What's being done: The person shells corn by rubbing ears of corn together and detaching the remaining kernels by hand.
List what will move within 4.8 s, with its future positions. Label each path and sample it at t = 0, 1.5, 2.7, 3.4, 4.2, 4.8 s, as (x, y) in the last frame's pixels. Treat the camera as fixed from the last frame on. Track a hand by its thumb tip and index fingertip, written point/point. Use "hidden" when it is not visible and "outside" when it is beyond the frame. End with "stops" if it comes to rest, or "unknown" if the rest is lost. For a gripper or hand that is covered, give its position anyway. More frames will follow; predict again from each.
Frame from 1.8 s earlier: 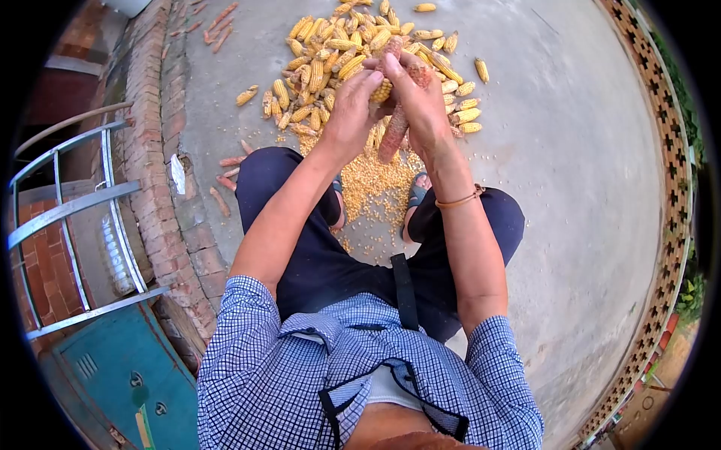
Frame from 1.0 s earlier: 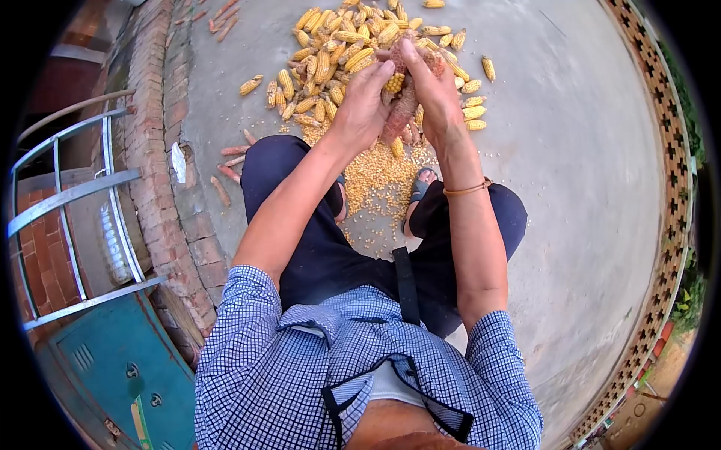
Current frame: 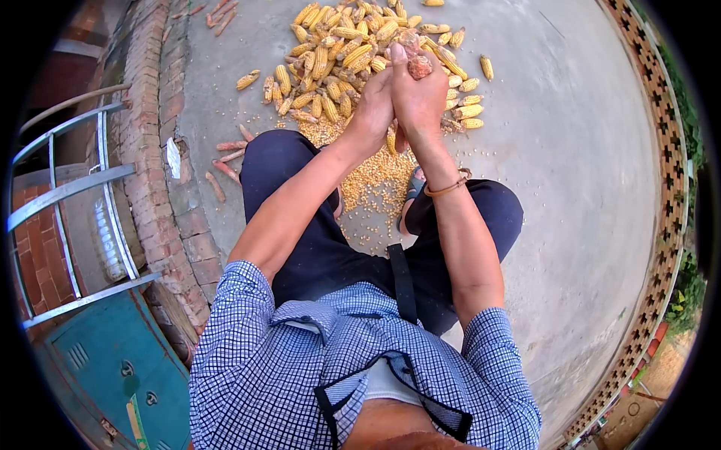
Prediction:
bare reddish corn cob: (413, 88) (408, 84) (418, 83) (409, 109) (430, 80) (462, 80)
small, partly shelled ear of corn: hidden hidden (391, 82) (387, 66) (399, 72) (418, 96)
left hand: (401, 70)/(420, 76) (397, 67)/(420, 72) (402, 77)/(415, 77) (408, 74)/(409, 54) (409, 81)/(393, 86) (417, 82)/(426, 114)
right hand: (394, 49)/(405, 57) (380, 49)/(409, 48) (396, 48)/(406, 67) (420, 55)/(413, 56) (414, 42)/(414, 42) (443, 40)/(438, 53)

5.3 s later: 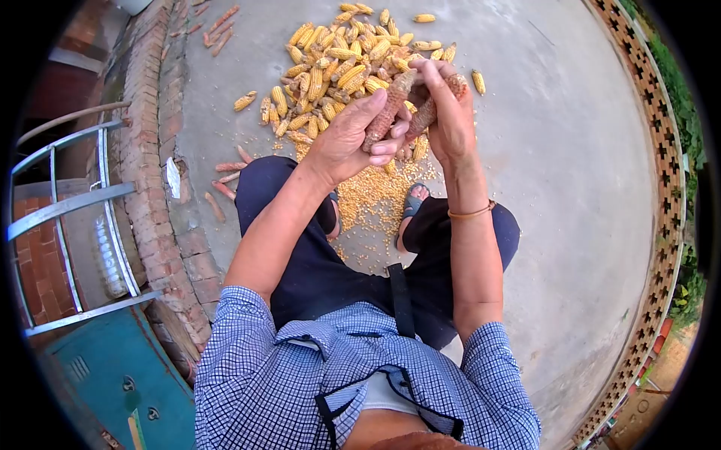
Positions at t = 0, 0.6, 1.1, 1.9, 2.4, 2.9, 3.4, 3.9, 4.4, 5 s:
bare reddish corn cob: (431, 109) (426, 111) (423, 110) (425, 114) (425, 116) (425, 108) (415, 116) (385, 152) (370, 92) (466, 131)
small, partly shelled ear of corn: (388, 110) (371, 104) (366, 105) (371, 104) (373, 112) (392, 95) (411, 79) stops
left hand: (378, 88)/(403, 113) (360, 79)/(392, 99) (359, 80)/(391, 104) (364, 83)/(392, 108) (367, 82)/(396, 113) (379, 133)/(395, 93) (366, 379)/(344, 372) (351, 435)/(352, 378) (207, 383)/(159, 338) (123, 298)/(133, 235)
right hand: (428, 66)/(412, 67) (402, 82)/(400, 72) (395, 86)/(393, 74) (399, 89)/(391, 72) (399, 96)/(391, 84) (414, 107)/(420, 93) (421, 124)/(420, 106) (388, 162)/(385, 157) (364, 95)/(370, 94) (459, 140)/(465, 134)

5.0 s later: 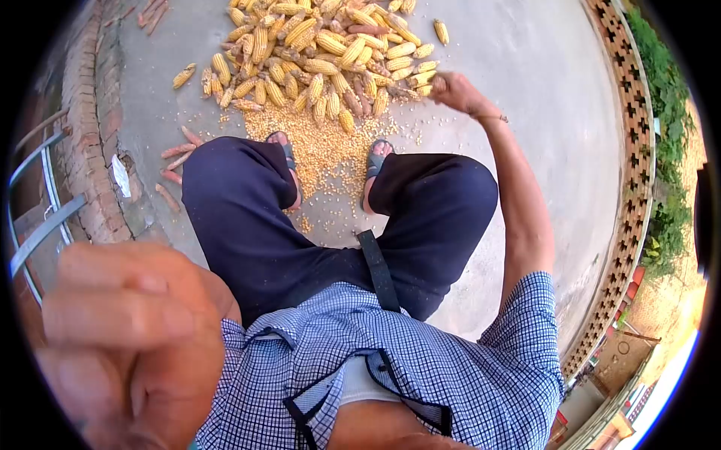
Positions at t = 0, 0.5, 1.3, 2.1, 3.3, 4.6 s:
bare reddish corn cob: (437, 85) (395, 139) hidden hidden (423, 79) (411, 89)
plump yellow ear of corn: (347, 120) (347, 120) (347, 120) (347, 129) (332, 17) (343, 63)
left hand: (112, 431)/(77, 364) (299, 66)/(311, 29) (294, 92)/(293, 53) (296, 98)/(297, 57) (363, 43)/outside (368, 87)/(343, 33)
right hand: (430, 96)/(436, 88) (391, 147)/(388, 134) (355, 137)/(339, 122) (350, 139)/(354, 127) (410, 26)/(408, 24) (390, 59)/(374, 27)

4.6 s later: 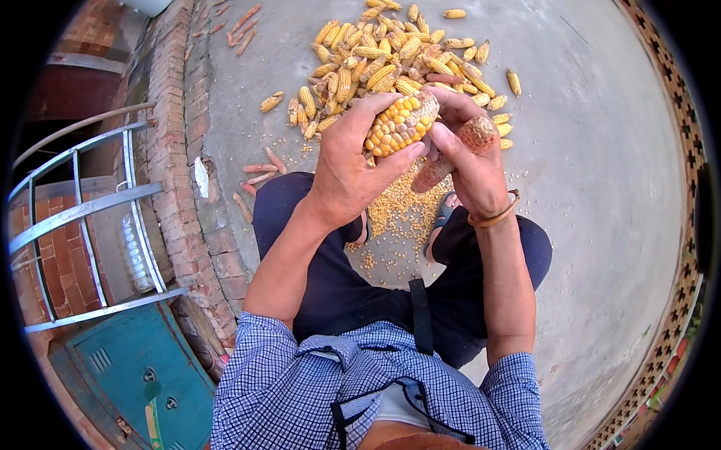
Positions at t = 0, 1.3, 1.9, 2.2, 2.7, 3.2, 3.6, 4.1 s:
bare reddish corn cob: (454, 153) (479, 144) (490, 138) (462, 155) (453, 154) (426, 157) (439, 128) (464, 155)
plump yellow ear of corn: (400, 125) (419, 139) (434, 161) (422, 137) (403, 137) (402, 166) (416, 165) (422, 140)
left hand: (418, 149)/(397, 99) (438, 157)/(421, 126) (446, 181)/(429, 148) (432, 155)/(415, 110) (424, 158)/(410, 116) (423, 175)/(420, 141) (433, 180)/(426, 148) (441, 164)/(431, 136)
right hand: (434, 126)/(425, 93) (448, 116)/(444, 96) (457, 101)/(456, 109) (457, 106)/(447, 108) (434, 114)/(429, 108) (393, 154)/(419, 136) (402, 121)/(428, 123) (452, 103)/(436, 111)

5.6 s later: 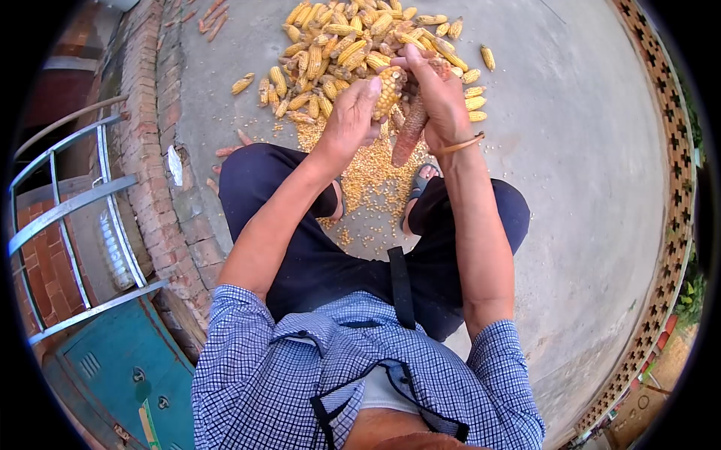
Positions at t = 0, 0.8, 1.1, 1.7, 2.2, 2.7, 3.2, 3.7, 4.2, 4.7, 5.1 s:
bare reddish corn cob: (418, 116) (411, 108) (404, 115) (424, 86) (412, 110) (430, 74) (410, 100) (431, 75) (407, 106) (410, 104) (444, 78)
plump yellow ear of corn: (386, 92) (391, 98) (386, 87) (392, 82) (395, 80) (397, 80) (392, 79) (398, 91) (390, 81) (396, 79) (401, 91)
left hand: (377, 80)/(391, 90) (388, 85)/(390, 82) (379, 79)/(388, 92) (398, 91)/(386, 73) (396, 76)/(388, 80) (395, 82)/(395, 90) (383, 69)/(391, 85) (393, 78)/(401, 74) (402, 84)/(384, 86) (391, 71)/(381, 85) (410, 95)/(389, 99)
right hand: (407, 50)/(397, 63) (396, 52)/(389, 67) (397, 45)/(385, 57) (408, 47)/(393, 64) (422, 40)/(403, 52) (415, 43)/(402, 54) (403, 39)/(398, 51) (412, 44)/(401, 52) (411, 45)/(395, 55) (419, 42)/(405, 51) (424, 45)/(408, 56)

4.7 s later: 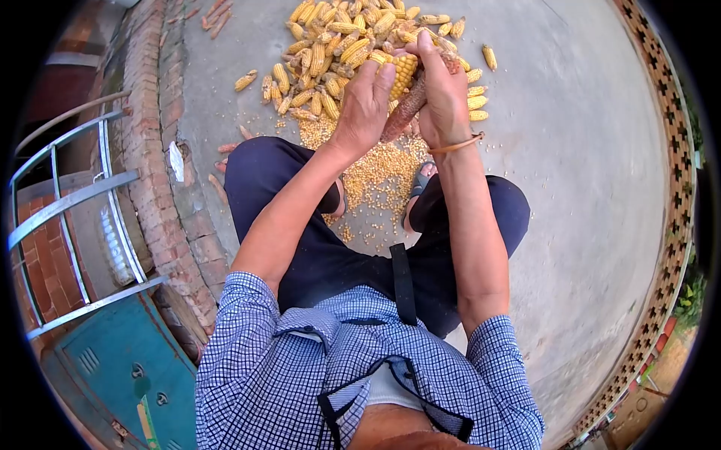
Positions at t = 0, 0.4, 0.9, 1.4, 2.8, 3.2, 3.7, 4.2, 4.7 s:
bare reddish corn cob: (413, 99) (446, 74) (424, 78) (436, 76) (416, 72) (438, 66) (414, 77) (410, 94) (426, 69)
left hand: (395, 66)/(384, 81) (413, 89)/(393, 94) (405, 84)/(387, 77) (410, 94)/(394, 89) (389, 68)/(394, 78) (395, 68)/(409, 75) (389, 63)/(402, 75) (377, 53)/(395, 75) (397, 70)/(395, 84)
right hand: (423, 38)/(409, 47) (427, 42)/(412, 52) (404, 42)/(396, 48) (420, 49)/(413, 60) (389, 42)/(390, 46) (418, 36)/(411, 49) (388, 42)/(398, 48) (406, 35)/(395, 39) (405, 40)/(399, 55)

